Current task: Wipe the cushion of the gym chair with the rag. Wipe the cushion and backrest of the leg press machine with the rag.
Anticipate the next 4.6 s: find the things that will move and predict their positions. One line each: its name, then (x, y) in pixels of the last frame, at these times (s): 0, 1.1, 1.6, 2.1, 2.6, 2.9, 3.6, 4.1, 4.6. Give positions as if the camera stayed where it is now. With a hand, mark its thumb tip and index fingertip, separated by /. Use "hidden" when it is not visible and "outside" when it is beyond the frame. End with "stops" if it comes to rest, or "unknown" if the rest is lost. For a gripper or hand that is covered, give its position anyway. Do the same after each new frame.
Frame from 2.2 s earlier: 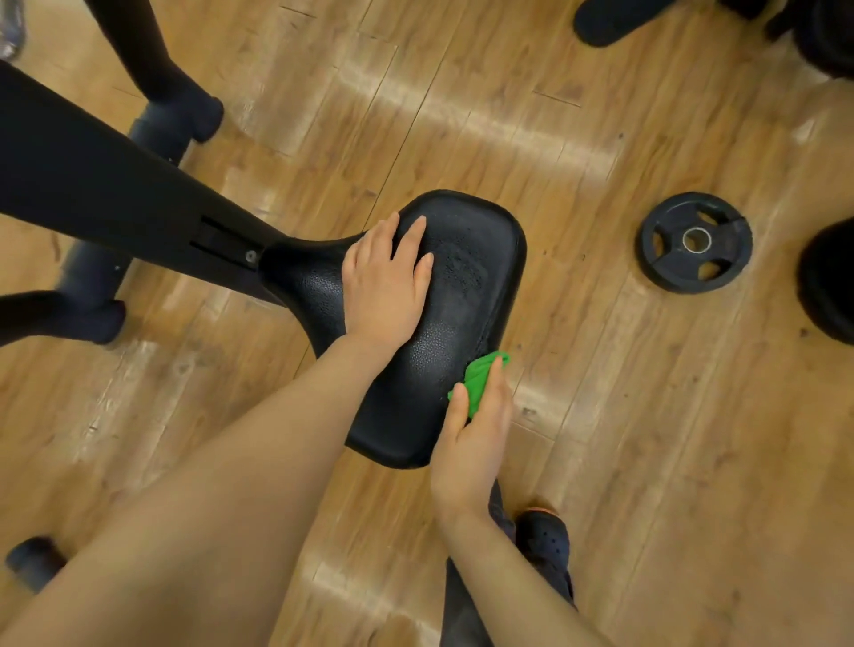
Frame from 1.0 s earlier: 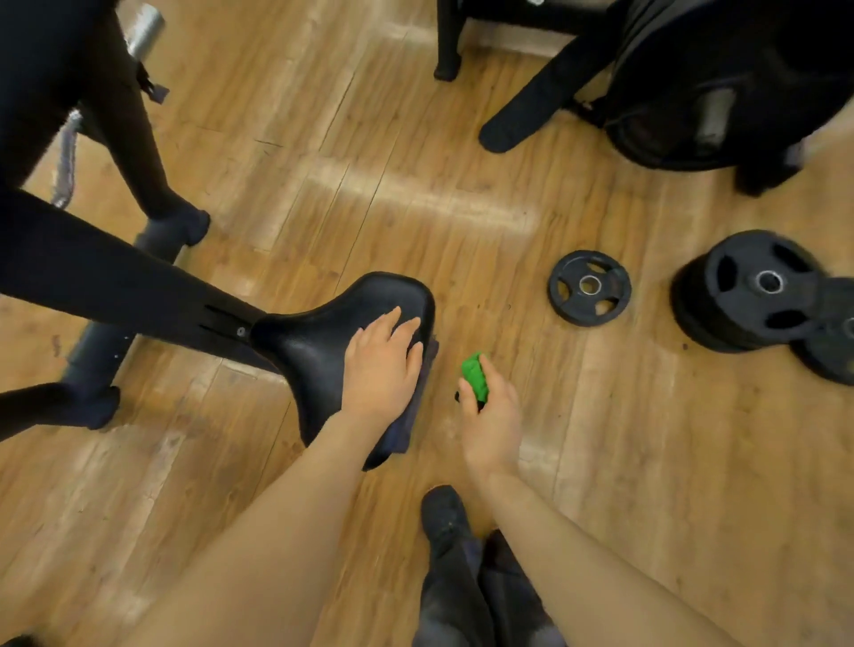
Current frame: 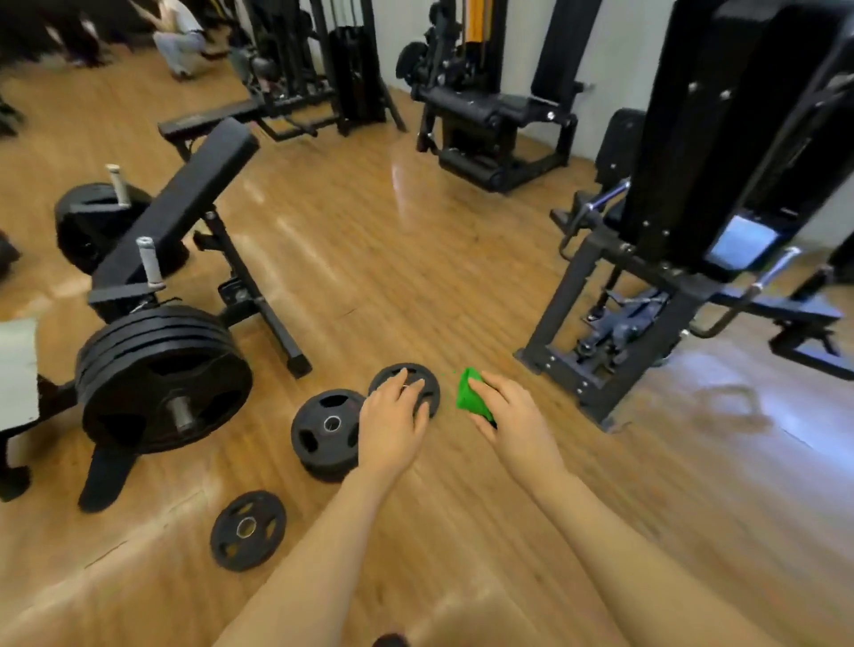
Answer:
green rag: (474, 395) outside outside (788, 175) (710, 179) (680, 182) (646, 188) stops
left hand: (424, 403)/(418, 382) outside outside/(838, 184) (760, 172)/(743, 168) (696, 184)/(680, 179) (670, 189)/(655, 182) (657, 201)/(639, 202) stops
right hand: (474, 425)/(476, 390) outside outside (794, 183)/(787, 173) (718, 184)/(707, 176) (686, 185)/(676, 180) (650, 191)/(644, 187) stops

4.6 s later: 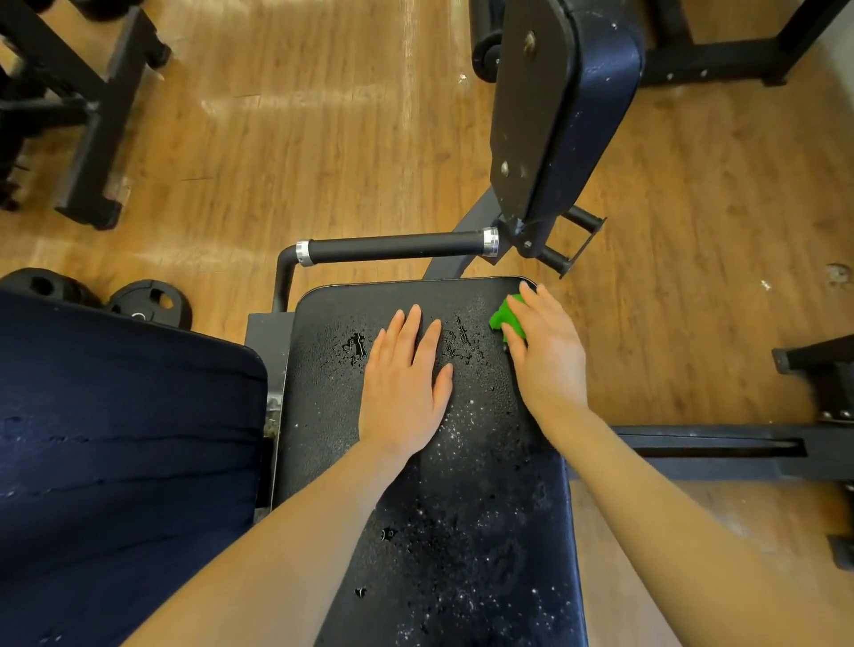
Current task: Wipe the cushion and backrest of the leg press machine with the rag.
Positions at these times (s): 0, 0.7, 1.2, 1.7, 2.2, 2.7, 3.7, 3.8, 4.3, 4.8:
green rag: (510, 316) (508, 307) (489, 312) (479, 327) (467, 329) (446, 299) (434, 295) (435, 300) (437, 368) (437, 369)
left hand: (444, 359)/(429, 322) (444, 360)/(429, 323) (444, 361)/(430, 325) (396, 361)/(389, 325) (395, 361)/(389, 324) (394, 362)/(389, 323) (397, 363)/(389, 322) (396, 361)/(389, 323) (376, 395)/(372, 353) (375, 415)/(372, 373)
right hand: (509, 331)/(513, 300) (505, 320)/(513, 280) (486, 334)/(497, 306) (472, 342)/(484, 304) (462, 348)/(472, 315) (443, 308)/(454, 276) (432, 299)/(443, 268) (433, 308)/(442, 277) (436, 386)/(442, 347) (434, 389)/(441, 354)

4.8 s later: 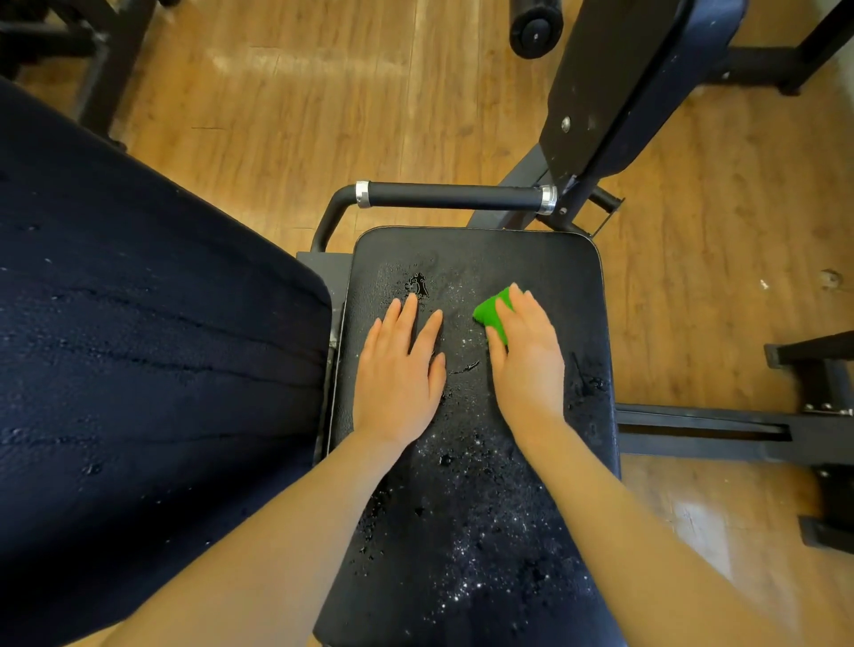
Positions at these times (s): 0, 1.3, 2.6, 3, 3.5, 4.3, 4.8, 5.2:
green rag: (495, 313) (516, 332) (536, 395) (547, 330) (554, 407) (561, 406) (449, 287) (472, 303)
left hand: (435, 351)/(430, 314) (434, 352)/(430, 313) (434, 351)/(430, 313) (433, 352)/(429, 314) (433, 351)/(429, 314) (432, 351)/(428, 315) (408, 357)/(400, 318) (477, 294)/(464, 258)
right hand: (491, 332)/(500, 300) (516, 345)/(526, 314) (534, 412)/(546, 377) (548, 340)/(559, 309) (551, 425)/(563, 388) (558, 423)/(568, 387) (437, 292)/(456, 264) (527, 280)/(537, 258)

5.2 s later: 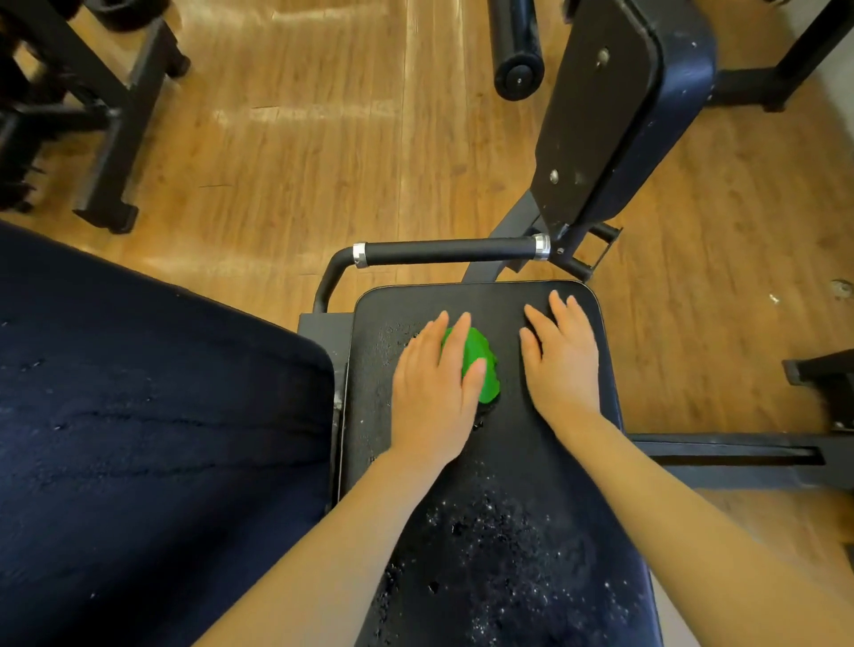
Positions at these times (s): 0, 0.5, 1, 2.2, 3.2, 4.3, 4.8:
green rag: (472, 363) (470, 301) (469, 353) (446, 303) (418, 296) (399, 374) (390, 359)
left hand: (476, 357)/(462, 317) (477, 327)/(473, 286) (477, 372)/(476, 347) (448, 323)/(448, 298) (423, 313)/(422, 289) (401, 399)/(401, 364) (394, 383)/(396, 351)
right hand: (527, 331)/(535, 308) (510, 344)/(516, 315) (511, 343)/(516, 314) (511, 341)/(517, 313) (473, 345)/(477, 316) (474, 345)/(477, 315) (497, 361)/(500, 326)

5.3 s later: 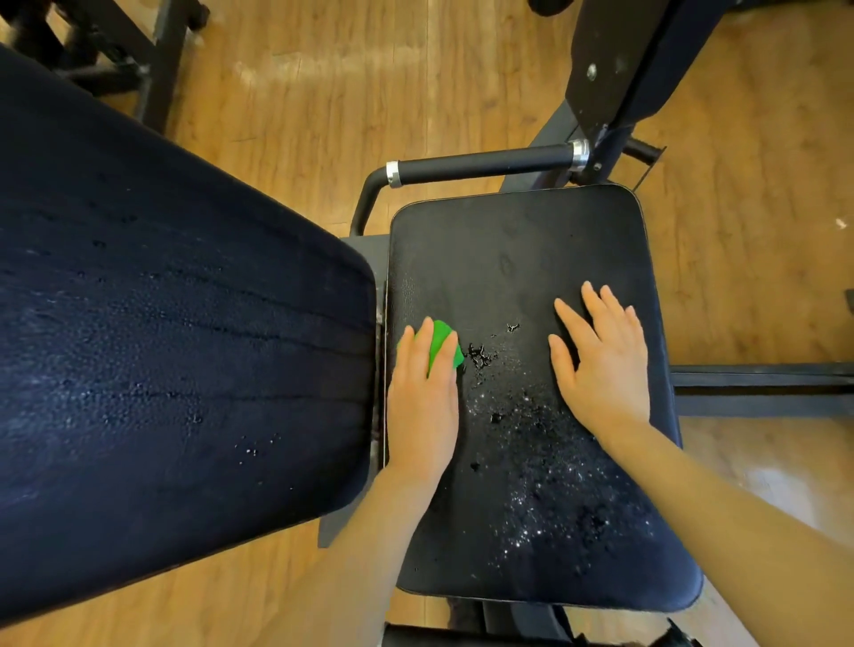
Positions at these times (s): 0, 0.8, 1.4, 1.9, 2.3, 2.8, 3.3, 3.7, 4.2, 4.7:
green rag: (444, 347) (468, 363) (493, 323) (509, 298) (507, 359) (432, 328) (434, 404) (448, 345) (458, 405) (466, 401)
left hand: (446, 371)/(446, 334) (470, 393)/(474, 352) (491, 349)/(496, 315) (509, 318)/(513, 283) (513, 385)/(520, 353) (433, 349)/(435, 319) (436, 437)/(438, 397) (447, 370)/(450, 336) (456, 431)/(465, 391) (465, 434)/(474, 398)
right hand: (559, 332)/(565, 301) (558, 332)/(566, 299) (558, 331)/(566, 297) (558, 332)/(565, 299) (556, 332)/(565, 299) (533, 405)/(547, 367) stops

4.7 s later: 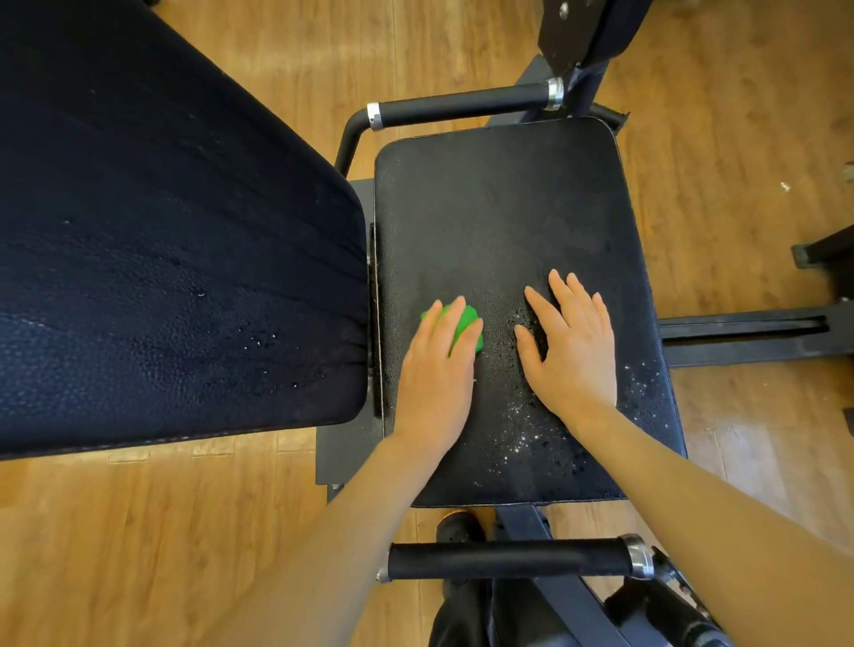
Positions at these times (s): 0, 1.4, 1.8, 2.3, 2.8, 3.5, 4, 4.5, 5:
green rag: (460, 327) (500, 270) (509, 331) (488, 348) (524, 351) (525, 301) (536, 321) (558, 374) (584, 303)
left hand: (461, 360)/(468, 323) (501, 291)/(502, 265) (523, 354)/(524, 320) (423, 329)/(422, 295) (427, 330)/(426, 293) (452, 327)/(444, 291) stops
right hand: (523, 324)/(534, 288) (587, 332)/(588, 298) (584, 332)/(586, 298) (466, 366)/(490, 314) (514, 380)/(513, 344) (515, 319)/(528, 286) (527, 336)/(534, 307) (549, 387)/(551, 360) (576, 314)/(582, 290)

